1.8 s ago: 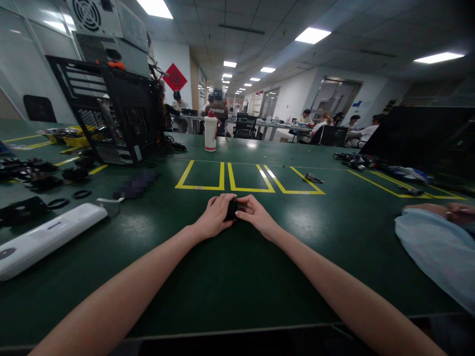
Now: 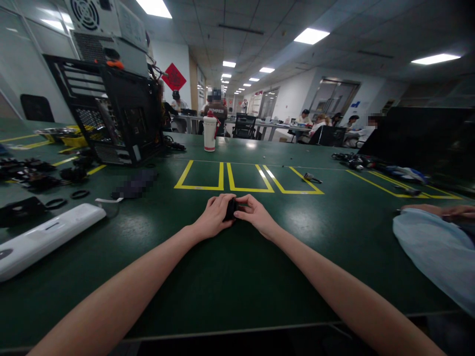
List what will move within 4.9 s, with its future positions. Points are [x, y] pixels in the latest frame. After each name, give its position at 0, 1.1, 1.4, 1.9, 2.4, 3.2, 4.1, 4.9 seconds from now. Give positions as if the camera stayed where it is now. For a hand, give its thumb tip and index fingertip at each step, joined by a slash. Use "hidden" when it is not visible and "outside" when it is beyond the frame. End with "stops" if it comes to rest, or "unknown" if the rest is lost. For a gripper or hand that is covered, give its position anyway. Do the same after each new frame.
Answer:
small black plastic component: [231, 209] [231, 209] [231, 209] [231, 209] [231, 209] [231, 209] [224, 207] outside
left hand: [232, 220]/[237, 199] [232, 220]/[238, 198] [232, 219]/[237, 198] [231, 219]/[237, 198] [232, 219]/[237, 198] [231, 219]/[237, 198] [227, 214]/[224, 194] outside/[205, 317]
right hand: [236, 214]/[237, 202] [237, 216]/[236, 202] [238, 207]/[238, 202] [238, 210]/[238, 204] [237, 211]/[238, 204] [236, 212]/[235, 200] [238, 218]/[239, 207] outside/[200, 338]

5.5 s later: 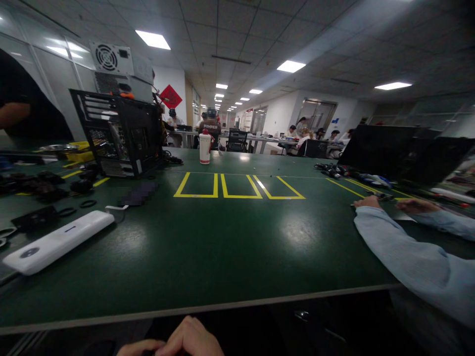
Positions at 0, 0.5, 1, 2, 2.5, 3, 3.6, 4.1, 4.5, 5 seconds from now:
small black plastic component: [148, 292] [104, 268] [116, 257] [118, 258] [214, 210] [221, 204] [224, 209] [224, 207] [227, 208] [227, 210]

